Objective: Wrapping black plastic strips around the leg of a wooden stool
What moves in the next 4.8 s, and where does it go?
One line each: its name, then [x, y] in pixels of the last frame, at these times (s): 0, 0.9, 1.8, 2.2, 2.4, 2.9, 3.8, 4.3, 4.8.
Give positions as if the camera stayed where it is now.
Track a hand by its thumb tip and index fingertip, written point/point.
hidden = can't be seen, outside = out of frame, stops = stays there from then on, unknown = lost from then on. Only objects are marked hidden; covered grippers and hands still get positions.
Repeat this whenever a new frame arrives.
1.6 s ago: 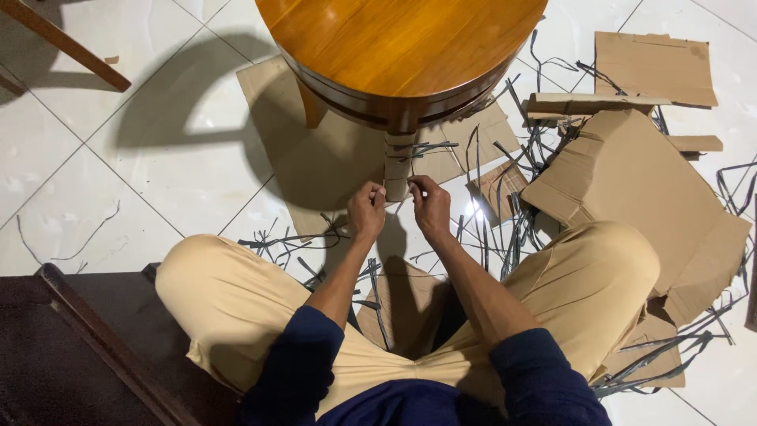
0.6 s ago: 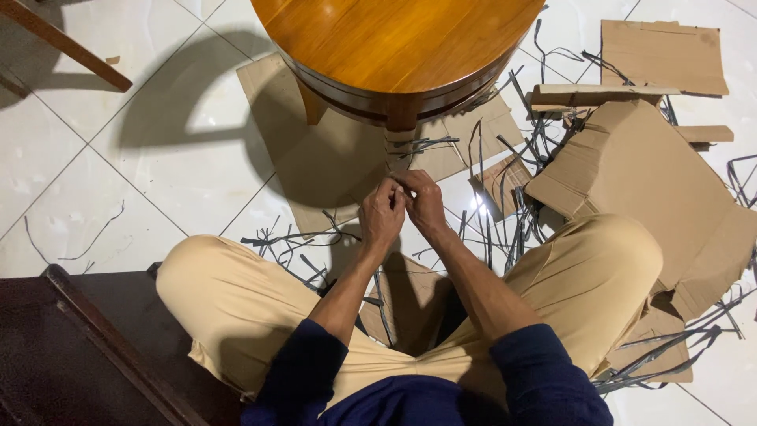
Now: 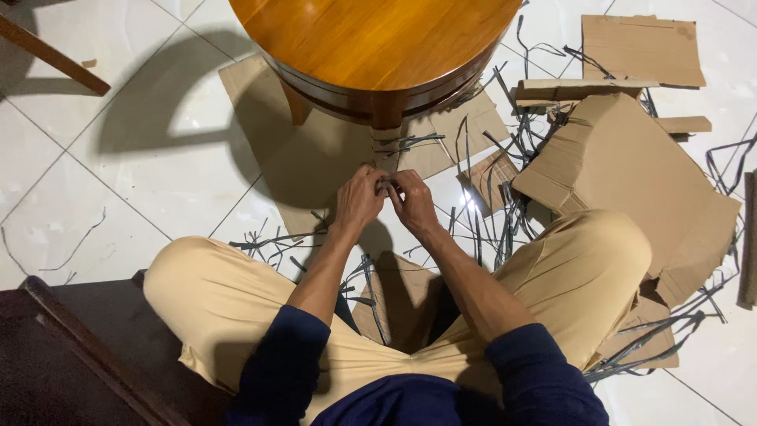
black plastic strip: [386, 181] [388, 180] [392, 167] [386, 156] [385, 157] [391, 151] [389, 161] stops
left hand: [379, 189]/[385, 179] [388, 174]/[387, 180] [364, 176]/[365, 175] [357, 169]/[358, 171] [363, 162]/[368, 170] [385, 162]/[387, 170] stops
right hand: [388, 185]/[387, 182] [392, 188]/[388, 185] [435, 161]/[425, 164] [423, 142]/[421, 141] [414, 137]/[409, 133] [405, 127]/[401, 128] [398, 164]/[395, 171] [392, 170]/[390, 178] [394, 165]/[391, 167]

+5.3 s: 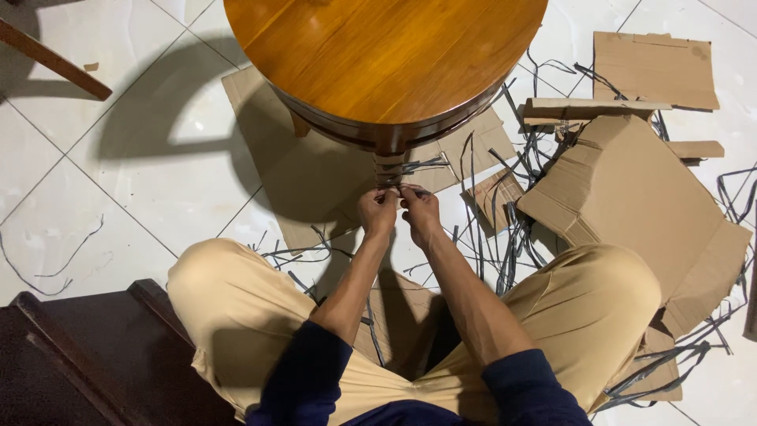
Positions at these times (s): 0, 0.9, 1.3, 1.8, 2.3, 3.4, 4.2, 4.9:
black plastic strip: hidden hidden hidden [324, 228] [327, 233] [361, 226] [395, 208] [388, 222]
left hand: [394, 191]/[393, 194] [388, 195]/[383, 197] [386, 197]/[384, 202] [363, 242]/[352, 234] [352, 243]/[334, 234] [337, 233]/[329, 224] [376, 195]/[375, 179] [369, 219]/[372, 219]
right hand: [402, 188]/[398, 188] [410, 184]/[405, 187] [416, 182]/[412, 181] [416, 202]/[418, 204] [402, 227]/[401, 226] [440, 218]/[434, 213] [406, 193]/[399, 195] [411, 212]/[403, 208]

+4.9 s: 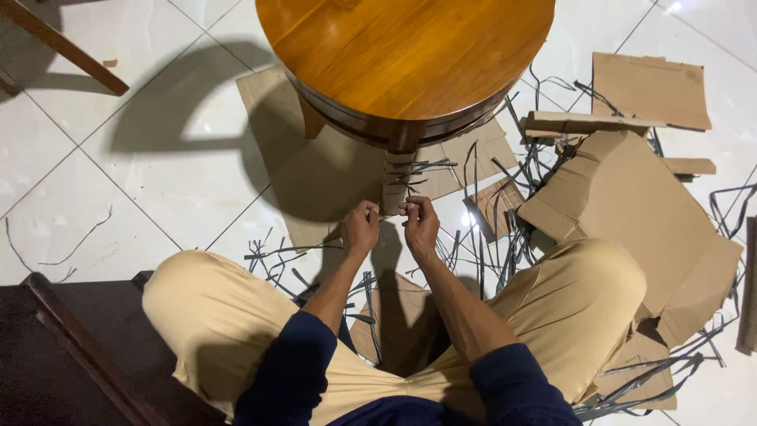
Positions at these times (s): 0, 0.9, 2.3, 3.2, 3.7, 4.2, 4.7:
black plastic strip: [392, 213] [392, 217] [395, 207] [398, 205] [398, 207] [396, 204] [395, 196]
left hand: [373, 210]/[376, 212] [382, 224]/[383, 222] [388, 212]/[396, 204] [395, 200]/[391, 206] [392, 199]/[392, 205] [379, 195]/[376, 198] [367, 197]/[365, 198]
right hand: [414, 203]/[407, 199] [406, 212]/[404, 213] [398, 215]/[392, 211] [403, 214]/[395, 207] [403, 210]/[396, 204] [420, 196]/[412, 196] [428, 178]/[419, 184]

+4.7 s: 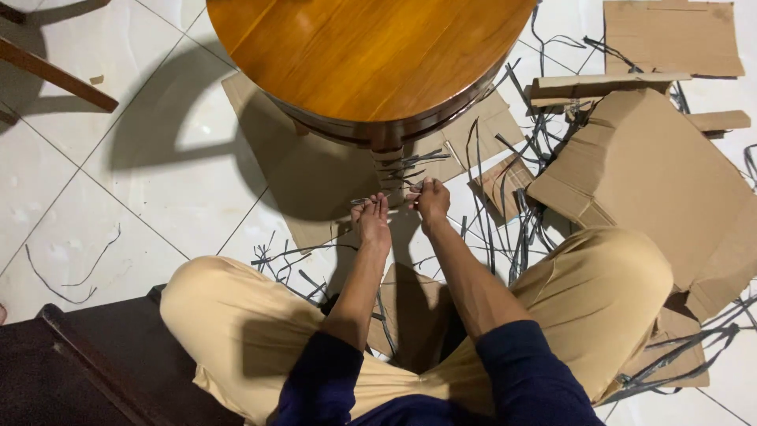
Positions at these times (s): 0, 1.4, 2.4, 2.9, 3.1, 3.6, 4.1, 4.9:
left hand: [368, 203]/[365, 205] [390, 205]/[386, 209] [394, 198]/[394, 200] [400, 198]/[395, 199] [399, 199]/[395, 199] [396, 199]/[392, 200] stops
right hand: [429, 176]/[421, 183] [406, 207]/[407, 193] [401, 203]/[396, 211] [402, 204]/[401, 205] [402, 198]/[402, 197] [405, 200]/[404, 203] [401, 199]/[398, 198] [400, 206]/[395, 202]

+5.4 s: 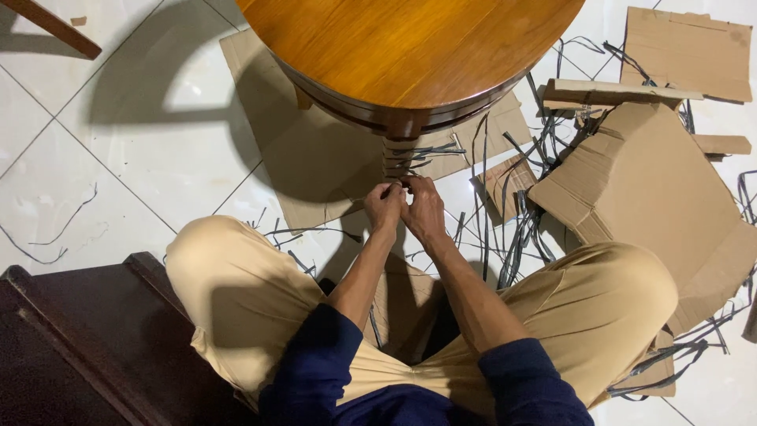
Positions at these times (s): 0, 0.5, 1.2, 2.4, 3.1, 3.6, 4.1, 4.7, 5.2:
long black plastic strip: [313, 228] [313, 228] [313, 228] [313, 228] [307, 228] [344, 202] [343, 197] [347, 194] [362, 191]
left hand: [397, 186]/[398, 187] [390, 186]/[394, 187] [402, 188]/[400, 187] [387, 224]/[381, 217] [357, 221]/[336, 219] [373, 208]/[353, 199] [366, 203]/[356, 194] [362, 196]/[356, 196] [373, 189]/[372, 190]
right hand: [401, 192]/[402, 185] [405, 185]/[405, 186] [411, 180]/[408, 185] [404, 221]/[404, 216] [408, 243]/[402, 226] [407, 237]/[397, 222] [407, 238]/[399, 223] [411, 233]/[404, 220] [412, 230]/[405, 216]

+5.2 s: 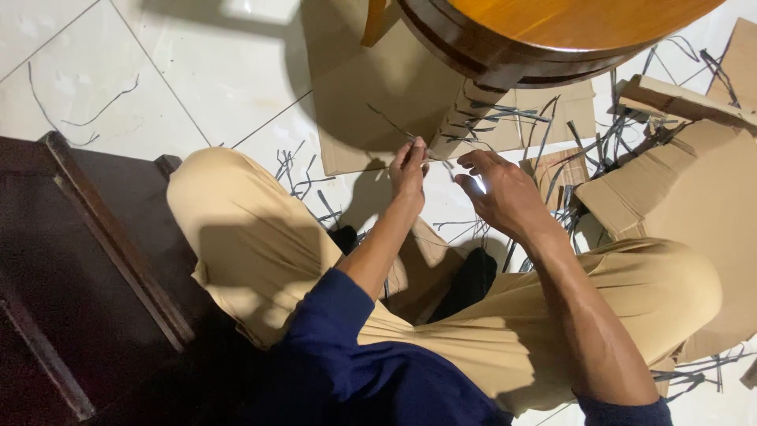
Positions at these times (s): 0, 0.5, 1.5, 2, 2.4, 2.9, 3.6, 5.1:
long black plastic strip: [413, 138] [446, 140] [421, 129] [438, 127] [486, 150] [556, 172] [473, 158] [446, 181]
left hand: [421, 142]/[417, 144] [454, 147]/[456, 151] [345, 103]/[349, 105] [329, 108]/[330, 110] [350, 119]/[352, 114] [498, 185]/[496, 179] [449, 115]/[424, 146] [455, 189]/[458, 189]
right hand: [467, 183]/[463, 168] [476, 174]/[474, 170] [505, 155]/[499, 163] [560, 149]/[547, 159] [644, 148]/[632, 168] [612, 154]/[602, 164] [497, 180]/[498, 194] [465, 201]/[464, 211]

